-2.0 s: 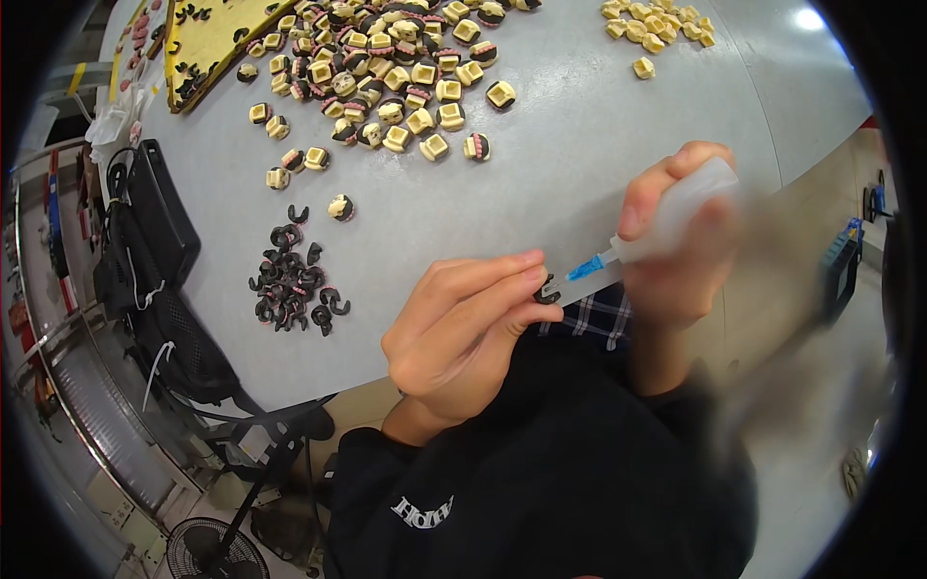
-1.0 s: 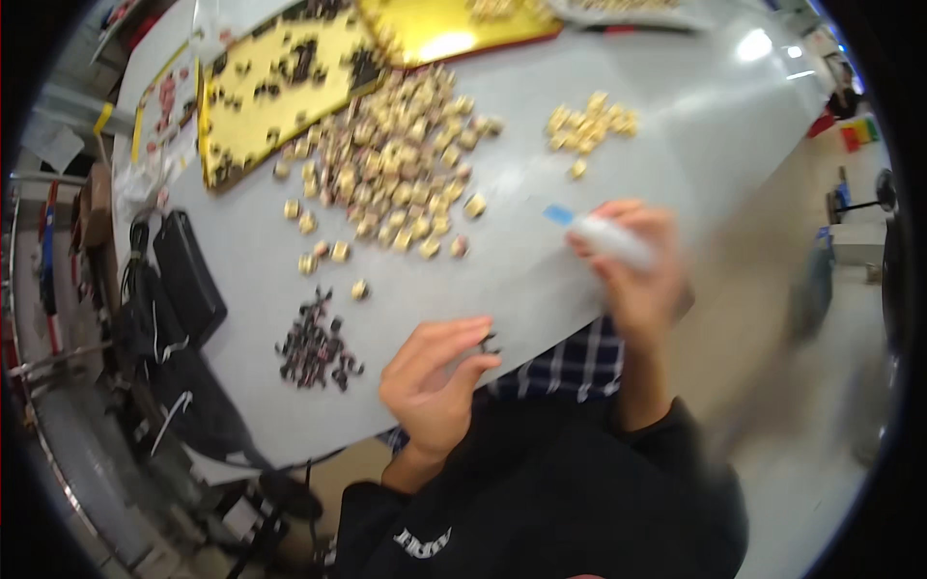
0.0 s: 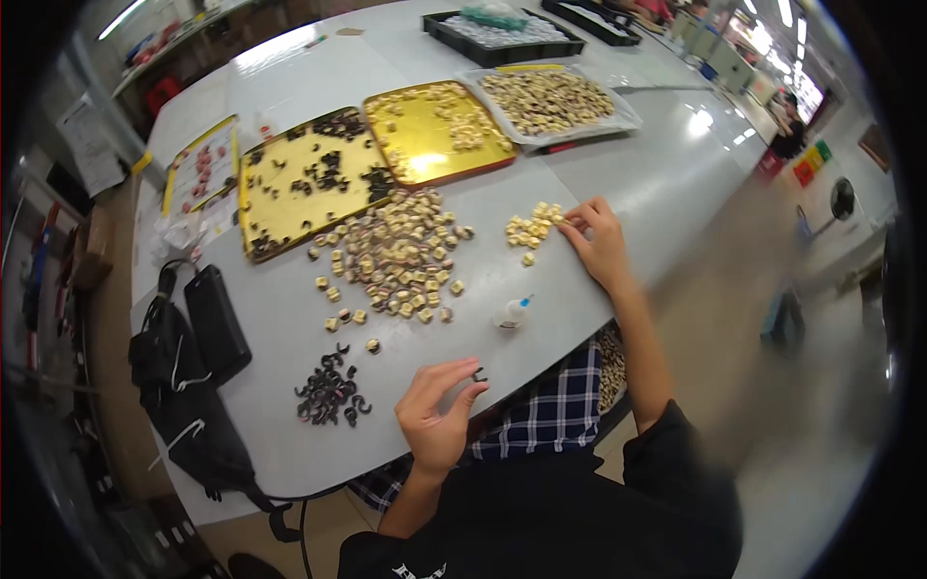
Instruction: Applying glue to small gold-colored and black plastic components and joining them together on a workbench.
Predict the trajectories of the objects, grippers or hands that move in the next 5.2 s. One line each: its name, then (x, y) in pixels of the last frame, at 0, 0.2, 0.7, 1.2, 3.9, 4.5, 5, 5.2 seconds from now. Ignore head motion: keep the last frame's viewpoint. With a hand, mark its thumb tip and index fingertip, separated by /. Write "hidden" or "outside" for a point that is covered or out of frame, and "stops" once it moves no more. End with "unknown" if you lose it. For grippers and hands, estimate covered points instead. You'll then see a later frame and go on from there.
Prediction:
black C-shaped plastic piece: (477, 376) (489, 377) (503, 389) (516, 402) (345, 290) stops
small gold plastic piece: (559, 221) (553, 254) (524, 378) (516, 397) (346, 290) stops
left hand: (479, 382)/(470, 365) (488, 386)/(481, 369) (503, 398)/(492, 378) (516, 411)/(509, 385) (378, 399)/(381, 383) (350, 417)/(351, 403) (337, 424)/(337, 409) (340, 423)/(341, 407)
right hand: (567, 229)/(569, 219) (585, 236)/(588, 228) (529, 381)/(529, 367) (526, 400)/(527, 379) (793, 489)/(869, 373) (752, 428)/(764, 328) (383, 385)/(366, 374) (371, 369)/(355, 359)

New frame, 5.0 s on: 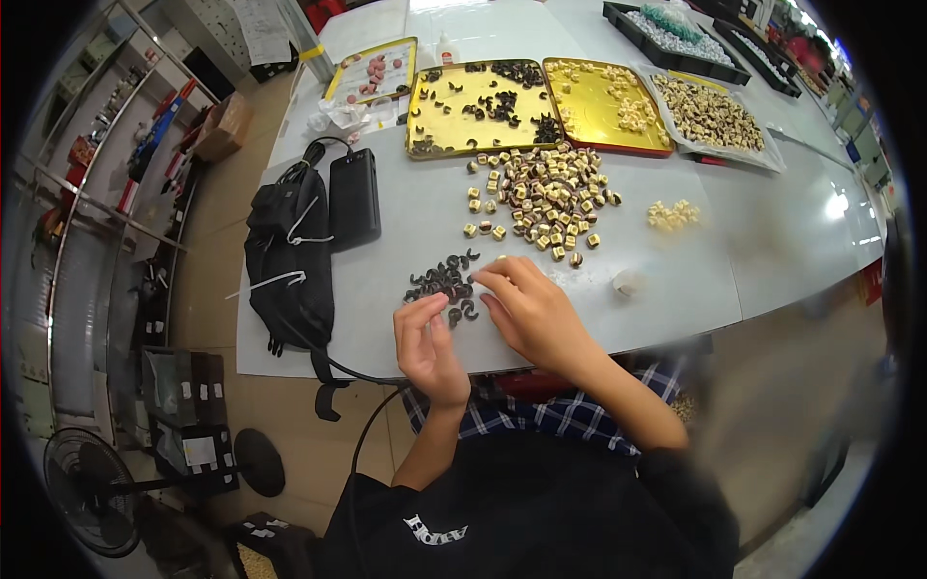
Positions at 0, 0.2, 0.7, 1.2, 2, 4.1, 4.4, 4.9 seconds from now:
glue bottle with blue nozzle: (624, 287) (624, 287) (624, 287) (624, 287) (646, 299) stops
black C-shaped plastic piece: (469, 281) (467, 272) (524, 319) (533, 324) (547, 331) (564, 343) stops
left hand: (436, 318)/(442, 304) (439, 318)/(447, 303) (517, 324)/(516, 306) (540, 338)/(538, 318) (547, 340)/(552, 315) (573, 363)/(560, 330) stops
right hand: (494, 298)/(484, 280) (484, 285)/(475, 269) (538, 325)/(532, 317) (551, 335)/(542, 331) (658, 292)/(648, 273) (663, 294)/(641, 285) stops

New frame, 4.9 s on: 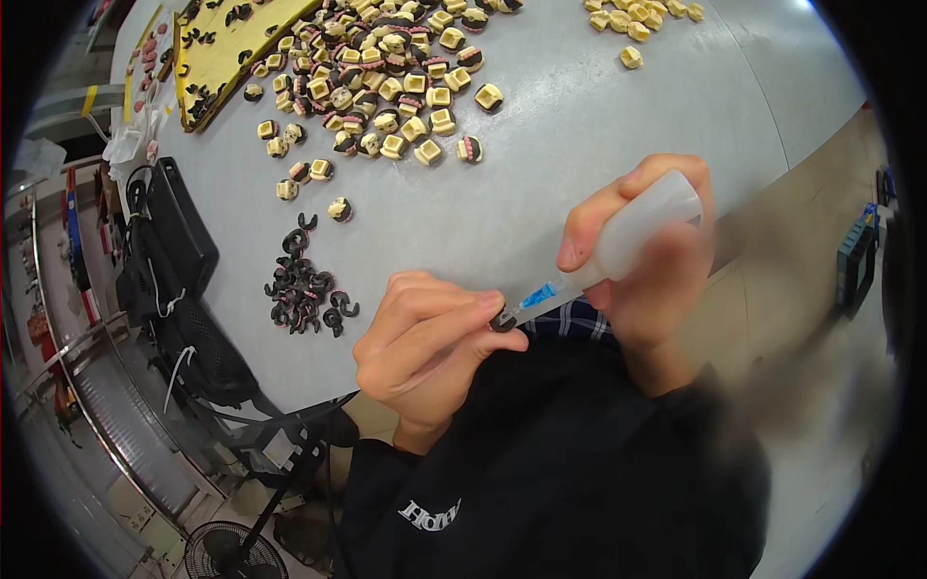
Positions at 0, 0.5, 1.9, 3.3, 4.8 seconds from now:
glue bottle with blue nozzle: (637, 232) hidden (579, 155) stops
black C-shaped plastic piece: (501, 323) (500, 323) (453, 293) (525, 354) (517, 361)
small gold plastic piece: (630, 58) (630, 58) (627, 56) (530, 365) (513, 370)
left hand: (528, 340)/(488, 298) (527, 343)/(486, 300) (471, 326)/(435, 291) (530, 373)/(513, 332) (524, 364)/(505, 340)

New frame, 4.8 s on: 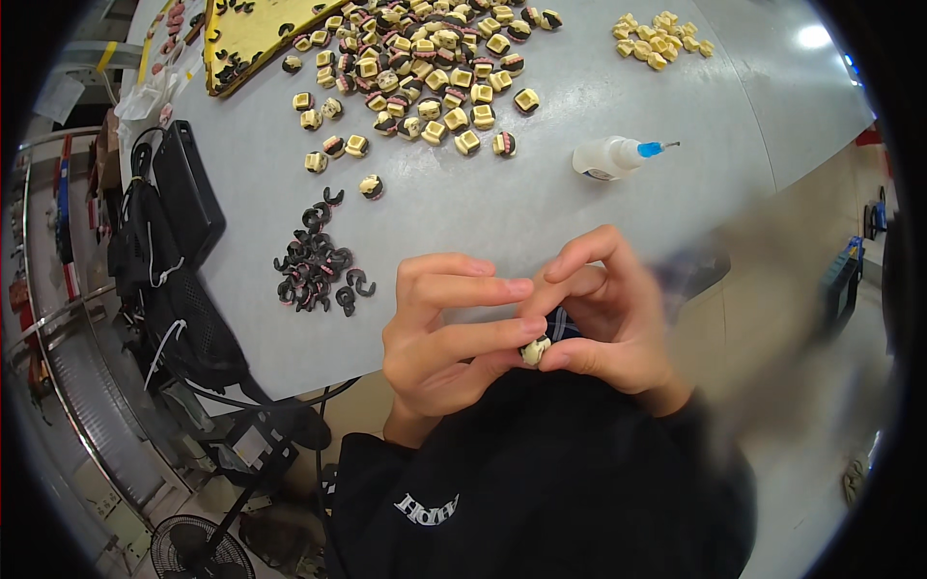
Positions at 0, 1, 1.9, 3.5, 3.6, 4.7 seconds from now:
glue bottle with blue nozzle: (605, 159) (605, 159) (605, 159) (632, 189) (632, 190) (611, 207)
black C-shaped plastic piece: (533, 347) (381, 171) stops
small gold plastic piece: (535, 352) (377, 169) stops
black C-shaped plastic piece: (366, 291) (353, 299) (443, 338) (477, 282) (477, 282) (485, 289)
left hand: (541, 349)/(532, 320) (341, 388)/(359, 339) (454, 322)/(440, 305) (508, 303)/(473, 262) (509, 304)/(474, 263) (512, 311)/(483, 264)
right hand: (537, 362)/(555, 270) (388, 306)/(379, 292) (566, 315)/(580, 290) (681, 165)/(619, 135) (682, 165)/(620, 135) (654, 192)/(601, 166)

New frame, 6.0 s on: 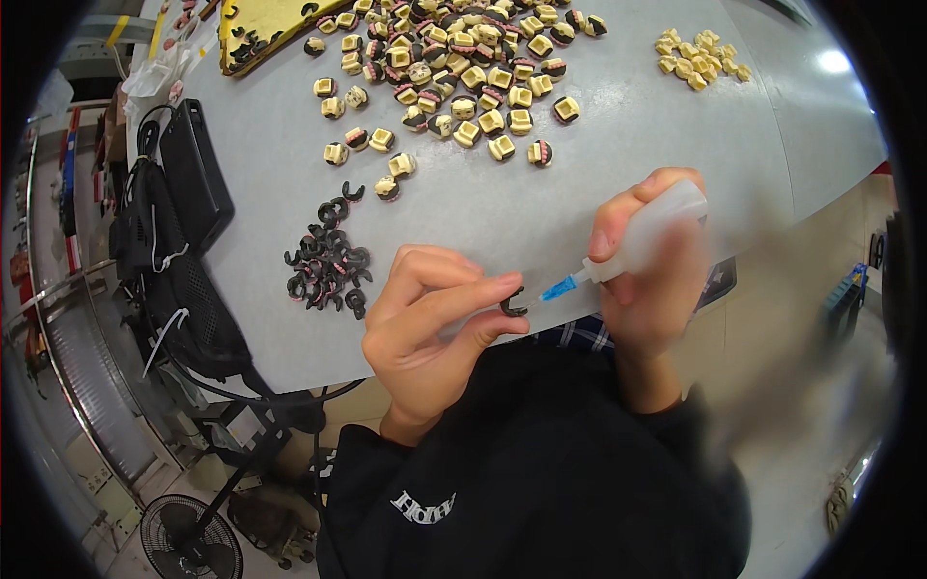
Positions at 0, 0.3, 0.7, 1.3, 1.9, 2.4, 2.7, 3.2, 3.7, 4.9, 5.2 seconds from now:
glue bottle with blue nozzle: (651, 231) (653, 231) (652, 235) (671, 218) (675, 171) stops
black C-shaped plastic piece: (511, 305) (510, 306) (515, 306) (497, 295) (474, 270) (478, 269) (485, 273) (485, 290) (497, 303) (526, 317) (515, 314)
small gold plastic piece: hidden hidden hidden hidden (837, 93) (837, 93) (794, 78) (876, 218) (572, 363) (543, 339) (535, 329)
left hand: (535, 326)/(510, 276) (534, 332)/(505, 278) (535, 331)/(508, 278) (519, 313)/(498, 270) (495, 292)/(476, 259) (496, 297)/(477, 265) (505, 300)/(483, 271) (501, 309)/(483, 279) (519, 323)/(495, 287) (524, 344)/(506, 312) (524, 344)/(499, 305)

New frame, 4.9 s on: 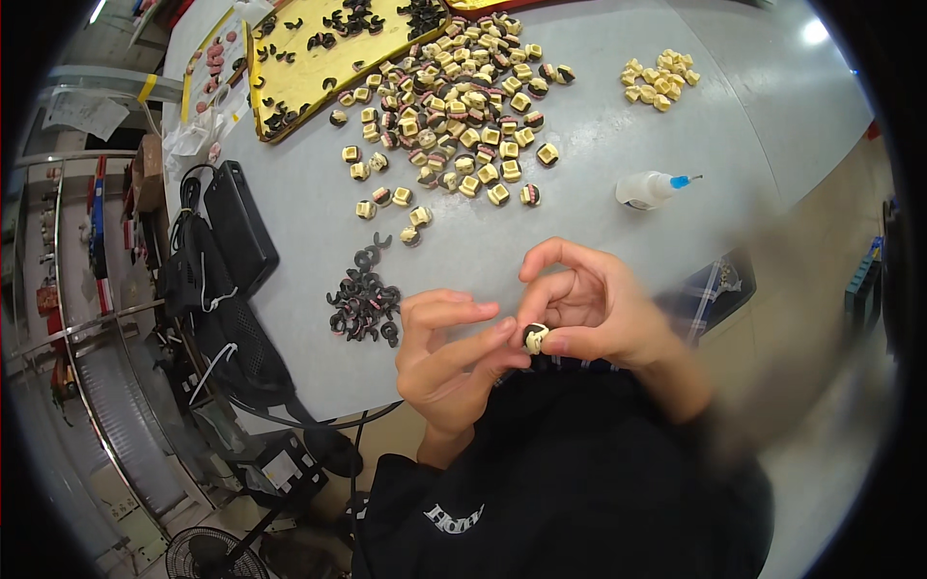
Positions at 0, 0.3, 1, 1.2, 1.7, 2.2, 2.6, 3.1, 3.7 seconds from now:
black C-shaped plastic piece: (533, 333) (524, 331) (513, 344) (520, 337) (541, 279) (561, 219) stops
small gold plastic piece: (536, 340) (530, 334) (518, 344) (525, 338) (547, 271) (563, 213) stops
black C-shaped plastic piece: (382, 242) (382, 242) (382, 242) (382, 242) (382, 242) (406, 248) (490, 320) (472, 319) (476, 310)
left hand: (533, 356)/(512, 327) (533, 356)/(506, 322) (534, 348)/(506, 316) (538, 353)/(508, 312) (347, 382)/(357, 346) (373, 345)/(366, 313) (507, 333)/(481, 307) (487, 324)/(469, 305) (492, 318)/(469, 292)
right hand: (541, 351)/(520, 277) (541, 336)/(524, 271) (530, 345)/(517, 281) (535, 343)/(523, 272) (437, 262)/(422, 238) (434, 269)/(421, 259) (518, 325)/(506, 318) (598, 312)/(626, 303) (645, 213)/(661, 165)

